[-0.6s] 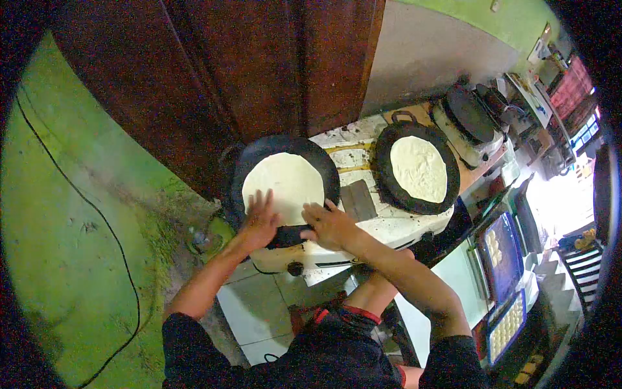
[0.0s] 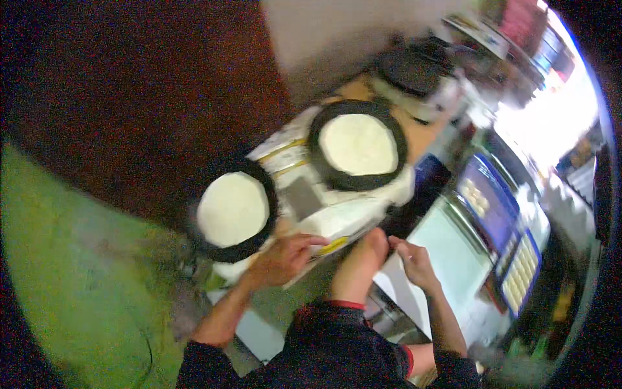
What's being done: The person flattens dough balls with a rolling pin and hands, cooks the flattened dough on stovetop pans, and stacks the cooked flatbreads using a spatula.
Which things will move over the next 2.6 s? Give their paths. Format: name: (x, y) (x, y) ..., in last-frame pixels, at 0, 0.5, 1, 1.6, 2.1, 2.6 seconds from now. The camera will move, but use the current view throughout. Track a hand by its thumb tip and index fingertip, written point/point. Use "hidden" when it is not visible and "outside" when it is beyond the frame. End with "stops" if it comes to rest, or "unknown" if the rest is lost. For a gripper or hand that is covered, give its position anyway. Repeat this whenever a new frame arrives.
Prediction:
clear plastic sheet: (488, 202) (491, 210) (466, 242) (459, 250) (488, 245) (490, 258)
white dough ball: hidden (483, 205) (483, 205) (481, 203) (440, 277) hidden
left hand: (309, 252)/(323, 241) (447, 191)/(437, 189) (398, 235)/(393, 238) (439, 229)/(433, 220) (476, 224)/(474, 220) (484, 255)/(485, 248)
right hand: (396, 249)/(390, 244) (479, 285)/(473, 282) (501, 216)/(508, 209) (481, 202)/(486, 200) (441, 277)/(446, 266) (431, 265)/(452, 252)

